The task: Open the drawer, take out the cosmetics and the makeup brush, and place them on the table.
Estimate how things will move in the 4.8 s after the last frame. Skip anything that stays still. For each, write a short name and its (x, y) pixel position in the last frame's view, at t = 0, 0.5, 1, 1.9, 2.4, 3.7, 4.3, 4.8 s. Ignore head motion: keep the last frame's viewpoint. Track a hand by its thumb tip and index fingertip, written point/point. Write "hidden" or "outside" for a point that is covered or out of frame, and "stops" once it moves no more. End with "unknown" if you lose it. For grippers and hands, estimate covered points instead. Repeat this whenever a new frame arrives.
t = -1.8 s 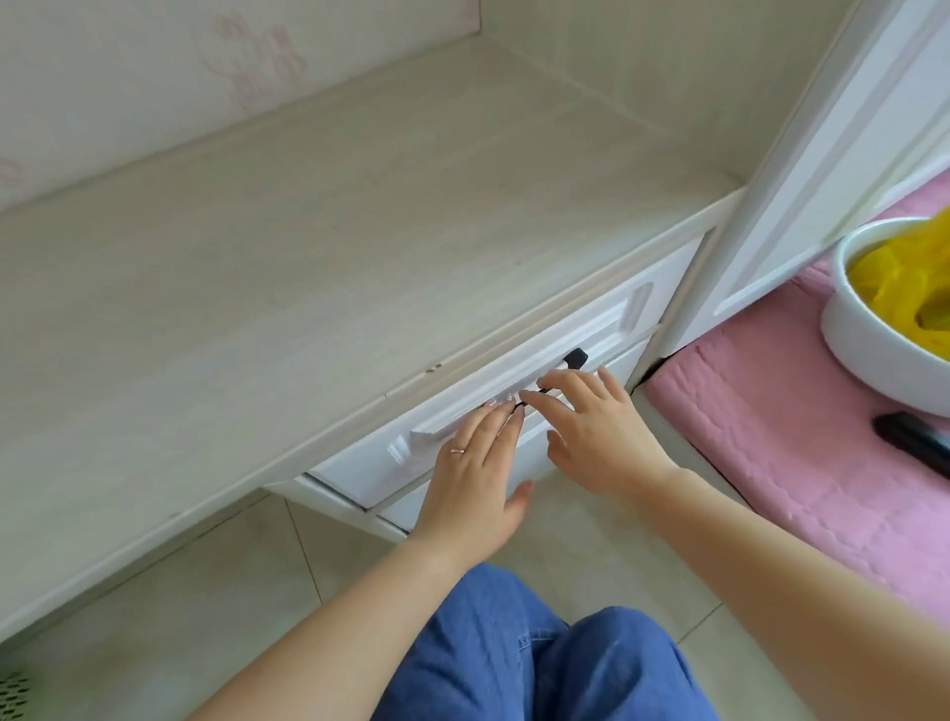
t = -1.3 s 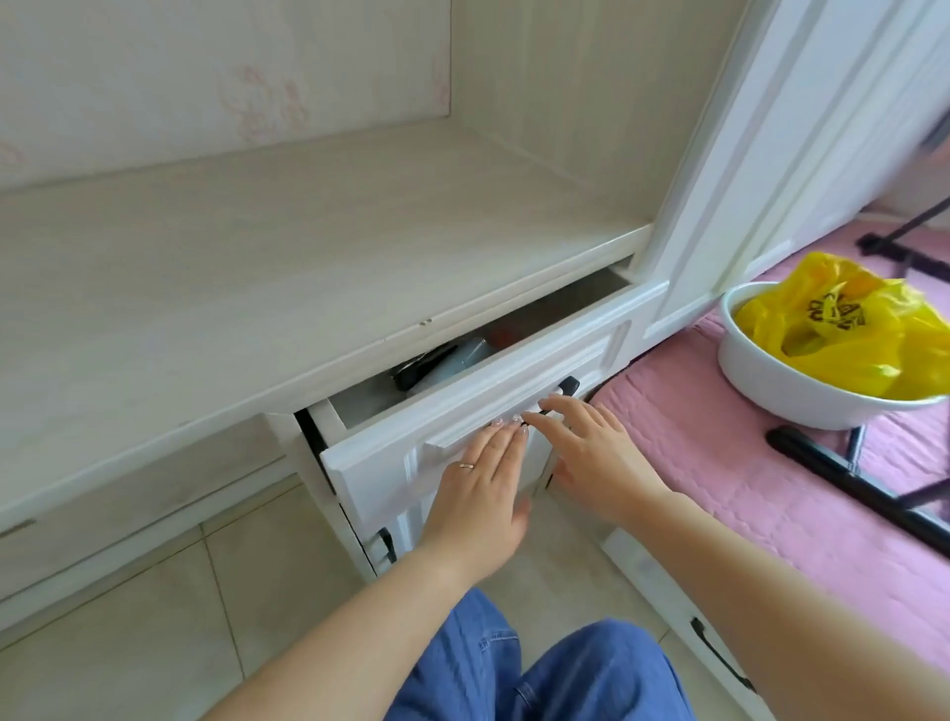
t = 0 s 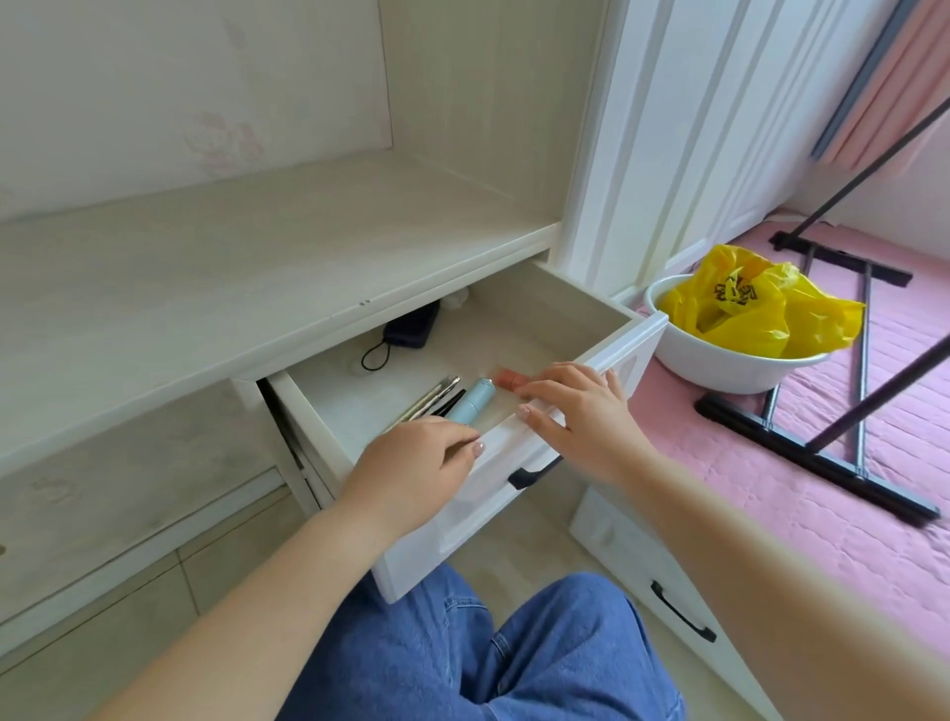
white drawer with black handle: (468, 409) (483, 433) (497, 444) stops
light blue bottle with gold cap: (469, 404) (469, 404) (469, 404) (506, 430) (462, 328) outside outside outside
coral pink lip gloss: (511, 381) (511, 381) (511, 381) (538, 405) (521, 318) outside outside outside
left hand: (476, 438)/(485, 431) (516, 475)/(514, 452) (513, 414)/(507, 390) (508, 442)/(501, 420) (475, 354)/(462, 311) outside outside outside
right hand: (518, 405)/(516, 392) (554, 432)/(547, 422) (563, 389)/(558, 366) (559, 410)/(558, 406) (528, 345)/(520, 328) outside outside outside

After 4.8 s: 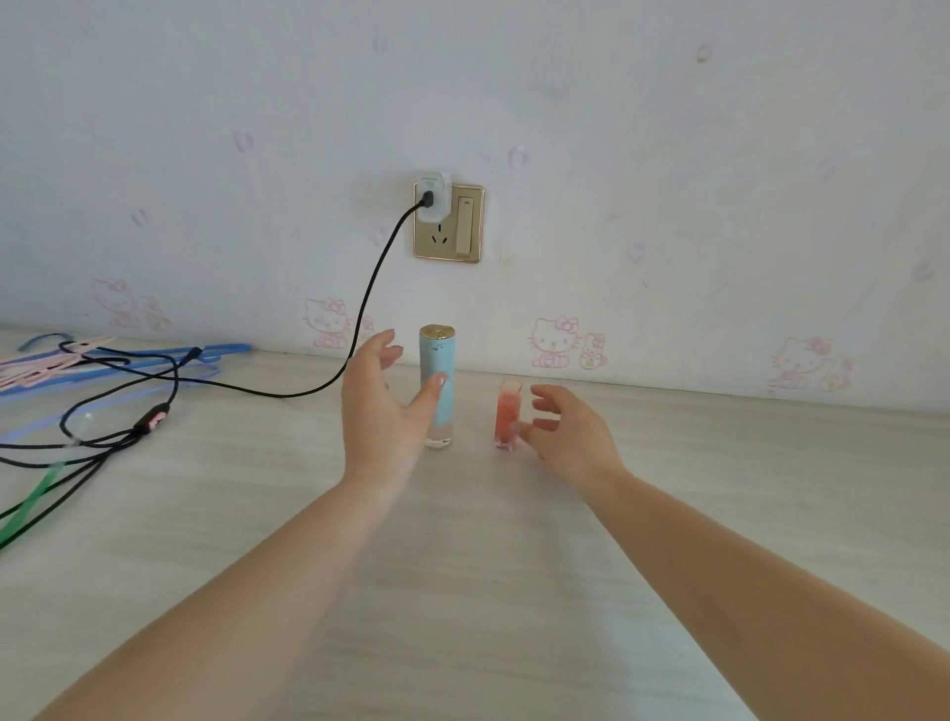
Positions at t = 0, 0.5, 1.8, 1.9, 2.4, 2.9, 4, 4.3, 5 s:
silver-white cosmetic pen: outside outside outside outside outside outside (797, 575) (606, 474) (586, 440)
black powder brush: hidden hidden outside outside outside outside outside (730, 483) (659, 440)
left hand: (445, 378)/(403, 335) (801, 546)/(824, 514) outside outside outside outside (741, 571)/(741, 556) (588, 480)/(579, 471) (573, 444)/(568, 449)
right hand: (513, 423)/(527, 388) (805, 553)/(812, 520) outside outside outside outside (938, 632)/(940, 630) (714, 522)/(717, 526) (663, 470)/(664, 482)

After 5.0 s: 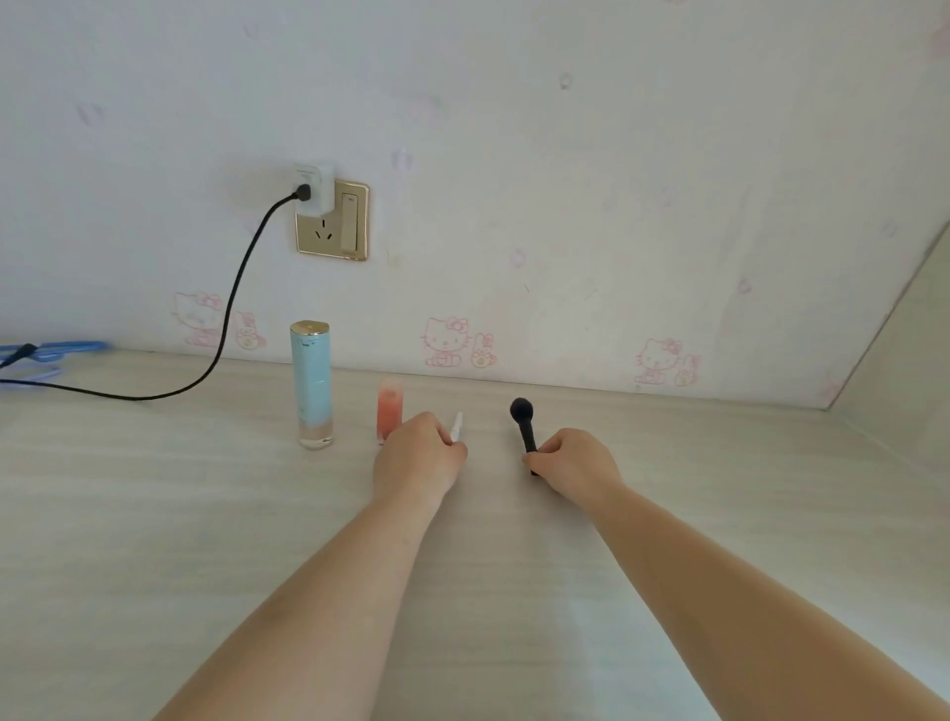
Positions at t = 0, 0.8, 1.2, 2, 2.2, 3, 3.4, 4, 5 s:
thin yellowish makeup brush: outside outside outside outside outside outside outside outside (791, 603)
thin pink brush with brown tip: outside outside outside outside outside outside outside outside (911, 648)
left hand: (451, 438)/(446, 444) (466, 442)/(459, 433) (716, 483)/(719, 459) outside outside outside outside outside (782, 585)/(774, 572)
right hand: (532, 459)/(533, 470) (563, 445)/(568, 429) (840, 501)/(793, 489) outside outside outside outside outside (861, 586)/(832, 546)

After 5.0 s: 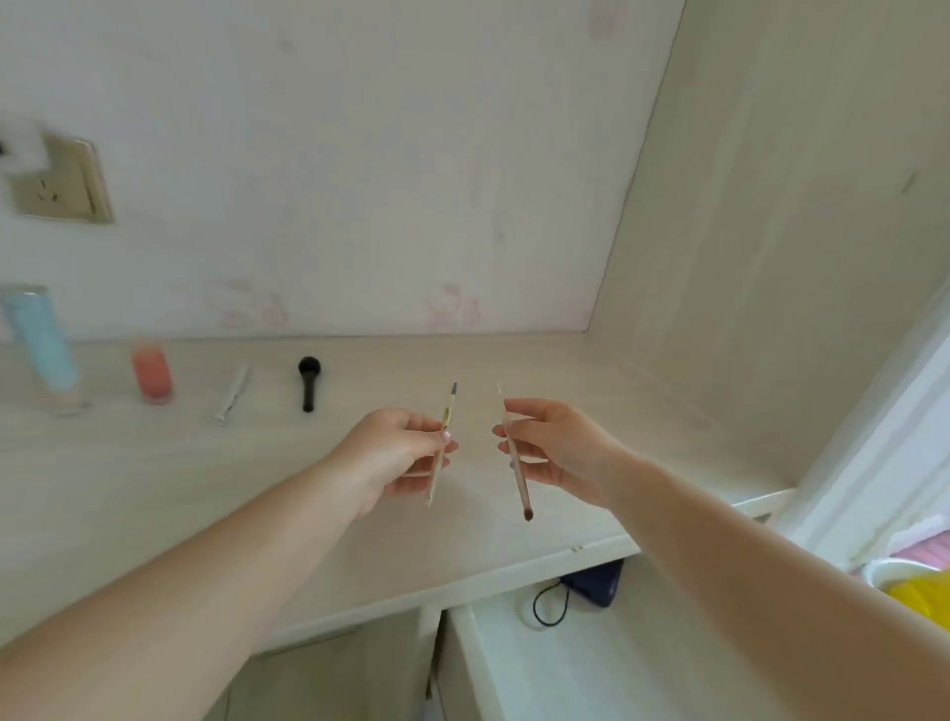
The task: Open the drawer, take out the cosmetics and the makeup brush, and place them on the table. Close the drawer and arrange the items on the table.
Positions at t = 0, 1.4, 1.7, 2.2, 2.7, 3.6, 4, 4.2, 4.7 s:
white drawer with black handle: (594, 647) (594, 647) (594, 647) (594, 647) (594, 647) (609, 678) (600, 646) (596, 623) (596, 599)
thin yellowish makeup brush: (442, 443) (360, 388) stops
thin pink brush with brown tip: (515, 453) (411, 383) stops
left hand: (449, 436)/(448, 429) (372, 379)/(368, 361) (382, 378)/(370, 358) (498, 477)/(493, 452) outside outside outside/(665, 634) (618, 698)/(615, 543) (547, 612)/(529, 482)
right hand: (503, 426)/(497, 406) (399, 365)/(403, 351) (433, 363)/(439, 348) (554, 459)/(549, 434) outside outside/(761, 701) (693, 689)/(701, 579) (654, 644)/(670, 518) (609, 575)/(602, 489)

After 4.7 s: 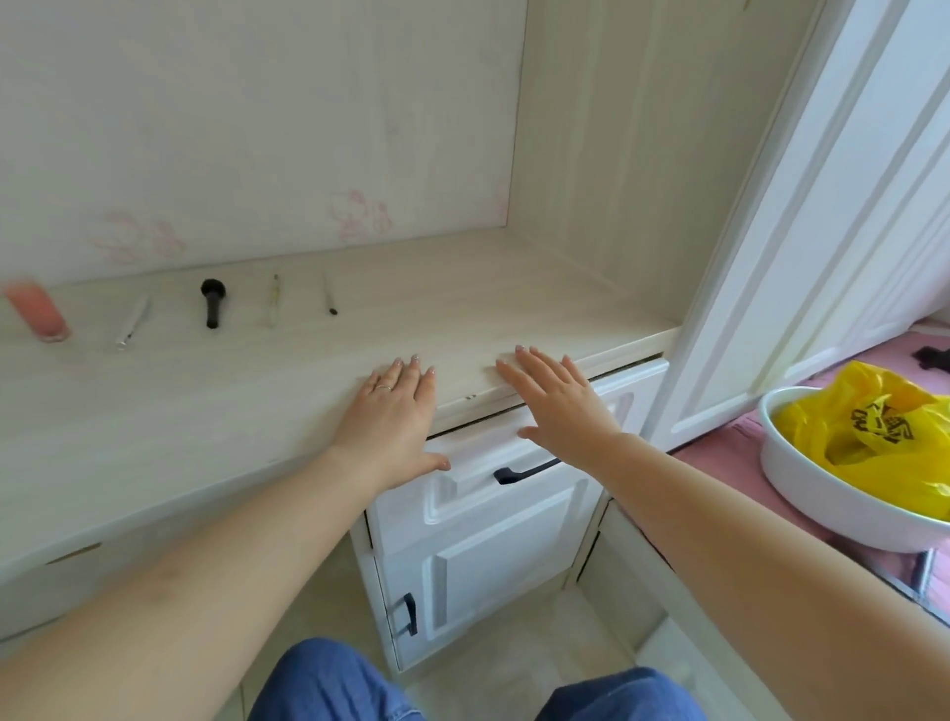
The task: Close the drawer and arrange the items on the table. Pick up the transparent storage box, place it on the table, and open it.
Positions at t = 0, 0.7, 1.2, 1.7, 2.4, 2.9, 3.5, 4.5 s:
left hand: (457, 459)/(432, 356) (443, 434)/(432, 354) (324, 406)/(304, 352) outside outside unknown
right hand: (518, 427)/(502, 354) (516, 425)/(508, 365) (371, 379)/(384, 308) (28, 415)/(1, 342) outside unknown

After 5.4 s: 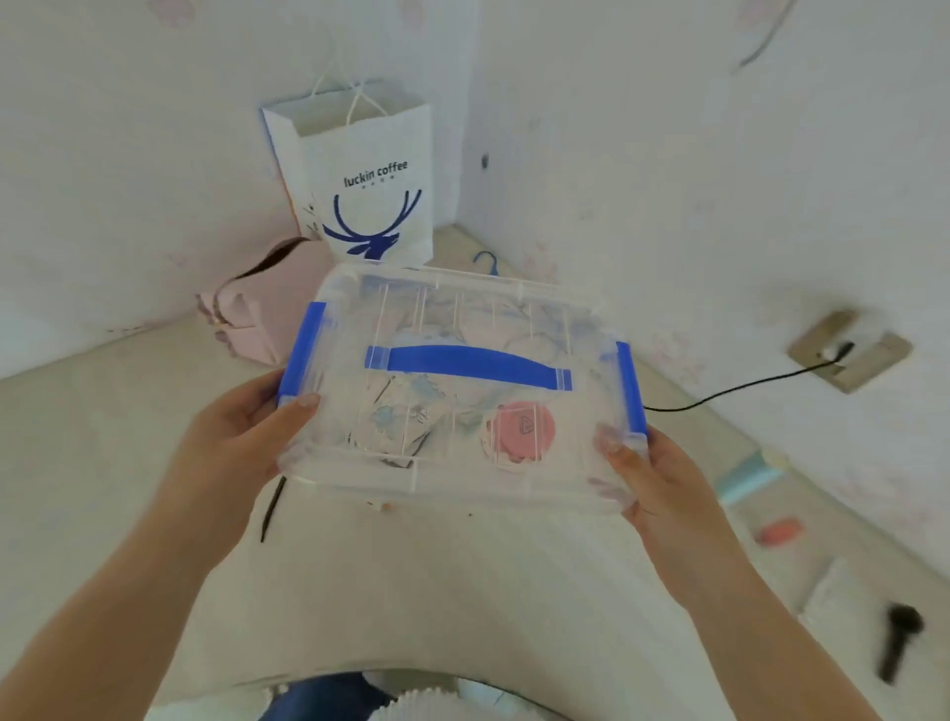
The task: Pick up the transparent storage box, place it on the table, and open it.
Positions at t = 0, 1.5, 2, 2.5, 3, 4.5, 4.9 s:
transparent storage box with blue latches: (463, 409) outside outside outside outside outside outside
clear lid with blue handle: (466, 372) outside outside outside outside outside outside
left hand: (312, 399)/(326, 368) outside outside outside outside outside outside
right hand: (602, 435)/(591, 417) outside unknown

